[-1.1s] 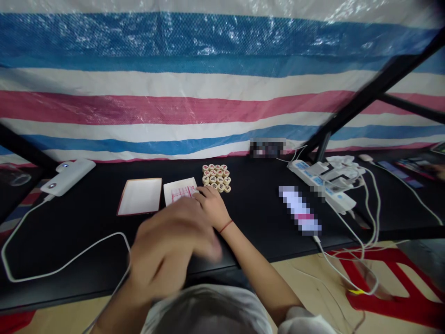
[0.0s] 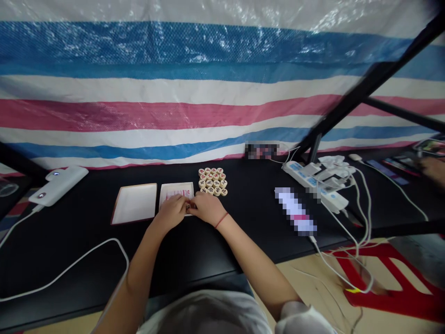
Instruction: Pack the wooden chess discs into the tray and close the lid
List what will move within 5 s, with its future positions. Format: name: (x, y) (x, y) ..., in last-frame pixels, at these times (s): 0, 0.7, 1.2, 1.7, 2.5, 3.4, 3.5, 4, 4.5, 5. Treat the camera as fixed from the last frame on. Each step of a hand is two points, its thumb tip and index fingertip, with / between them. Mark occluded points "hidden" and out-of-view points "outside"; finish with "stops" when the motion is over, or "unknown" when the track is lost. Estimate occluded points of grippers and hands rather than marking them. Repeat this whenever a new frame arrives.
folded red-lined chessboard sheet: (177, 196) (177, 196) (177, 196) (177, 196) (177, 196) (177, 196) (177, 196) (177, 198) (215, 217) (221, 216)
left hand: (184, 204)/(189, 204) (181, 196)/(184, 195) (184, 212)/(182, 201) (187, 214)/(185, 206) (187, 213)/(184, 205) (187, 213)/(184, 199) (181, 214)/(177, 199) (172, 215)/(169, 215) (172, 215)/(169, 207) (172, 214)/(167, 212)
right hand: (189, 208)/(193, 207) (213, 196)/(210, 188) (226, 193)/(225, 189) (225, 194)/(224, 188) (225, 195)/(225, 189) (228, 193)/(227, 191) (217, 196)/(213, 195) (179, 197)/(180, 190) (218, 209)/(216, 200) (220, 222)/(217, 216)

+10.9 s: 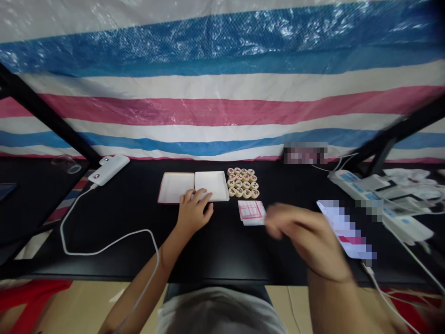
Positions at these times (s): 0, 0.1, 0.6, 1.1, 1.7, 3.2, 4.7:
white square box tray: (211, 186) (211, 186) (215, 212) (213, 209) (218, 211) stops
folded red-lined chessboard sheet: (252, 212) (252, 213) (232, 209) (212, 211) (219, 209) stops
round wooden chess disc: (231, 171) (231, 171) (231, 171) (231, 171) hidden (203, 198) hidden
round wooden chess disc: (238, 171) (238, 171) (238, 171) (238, 171) (238, 171) (238, 171) (211, 188)
left hand: (210, 204)/(212, 197) (208, 204)/(209, 201) (207, 231)/(210, 217) (203, 230)/(202, 225) (186, 203)/(187, 196) (201, 200)/(203, 187) (207, 195)/(210, 187)

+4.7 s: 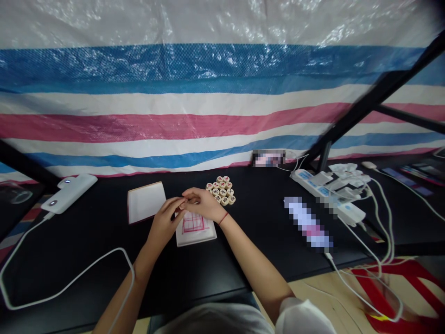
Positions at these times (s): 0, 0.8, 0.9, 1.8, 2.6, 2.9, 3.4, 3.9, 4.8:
round wooden chess disc: (186, 201) (206, 193) (201, 197) (186, 207) (187, 208) (187, 208) (187, 208) hidden hidden
round wooden chess disc: (220, 180) (220, 180) (220, 180) (220, 180) (220, 180) (216, 177) (211, 173) (191, 198) (214, 189)
left hand: (183, 209)/(186, 200) (188, 210)/(189, 213) (188, 212)/(189, 211) (182, 211)/(182, 206) (186, 210)/(188, 204) (187, 211)/(189, 203) (189, 207)/(187, 193) (187, 206)/(188, 197) (195, 208)/(195, 206)
right hand: (181, 206)/(182, 197) (203, 196)/(203, 190) (200, 201)/(199, 194) (189, 212)/(188, 209) (228, 175)/(227, 173) (216, 182)/(216, 175) (208, 178)/(208, 172) (190, 202)/(190, 194) (212, 193)/(212, 185)

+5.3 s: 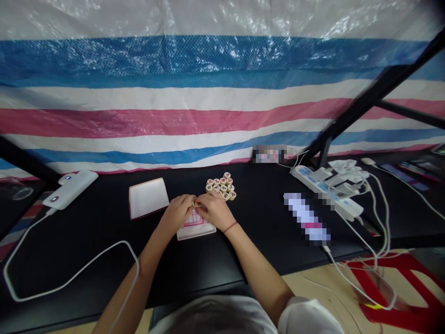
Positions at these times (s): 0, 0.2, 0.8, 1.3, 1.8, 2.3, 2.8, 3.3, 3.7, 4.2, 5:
round wooden chess disc: (227, 175) (227, 175) (227, 175) (227, 175) (227, 175) (227, 175) (225, 175) (211, 181) (209, 187) (211, 191) (205, 199)
left hand: (192, 205)/(197, 199) (192, 205)/(196, 200) (191, 205)/(196, 199) (190, 205)/(195, 199) (190, 205)/(195, 199) (193, 207)/(196, 198) (196, 206)/(198, 198) (201, 203)/(198, 188) (196, 202)/(199, 194) (204, 208)/(203, 208) (201, 205)/(202, 200)
right hand: (198, 207)/(195, 205) (198, 207)/(195, 203) (197, 206)/(196, 203) (196, 206)/(194, 202) (197, 205)/(194, 202) (209, 195)/(205, 190) (222, 174)/(228, 171) (209, 180)/(211, 176) (207, 191)/(209, 182) (209, 192)/(210, 186) (207, 201)/(203, 198)

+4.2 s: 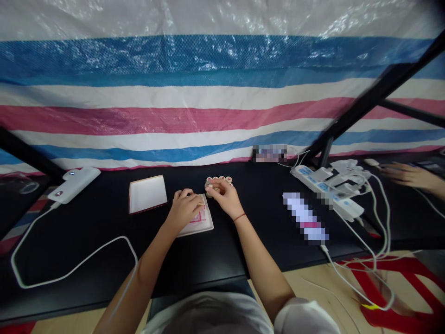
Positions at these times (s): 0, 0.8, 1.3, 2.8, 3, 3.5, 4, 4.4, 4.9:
round wooden chess disc: (209, 188) (203, 196) (200, 200) (200, 197) (200, 197) (200, 197) hidden hidden hidden
round wooden chess disc: (209, 180) (209, 180) (209, 180) (209, 180) (205, 182) (194, 187) (179, 194) (193, 187) (184, 214)
left hand: (202, 205)/(202, 205) (200, 202)/(201, 198) (194, 206)/(195, 194) (181, 205)/(185, 194) (181, 203)/(184, 193) (178, 201)/(182, 194) (180, 199)/(181, 187) (176, 207)/(176, 205) (176, 211)/(180, 209)
right hand: (207, 189)/(209, 184) (205, 198)/(201, 195) (200, 202)/(198, 202) (221, 180)/(218, 176) (207, 178)/(208, 174) (203, 183)/(202, 175) (175, 199)/(176, 184) (188, 188)/(194, 177) (187, 216)/(182, 212)

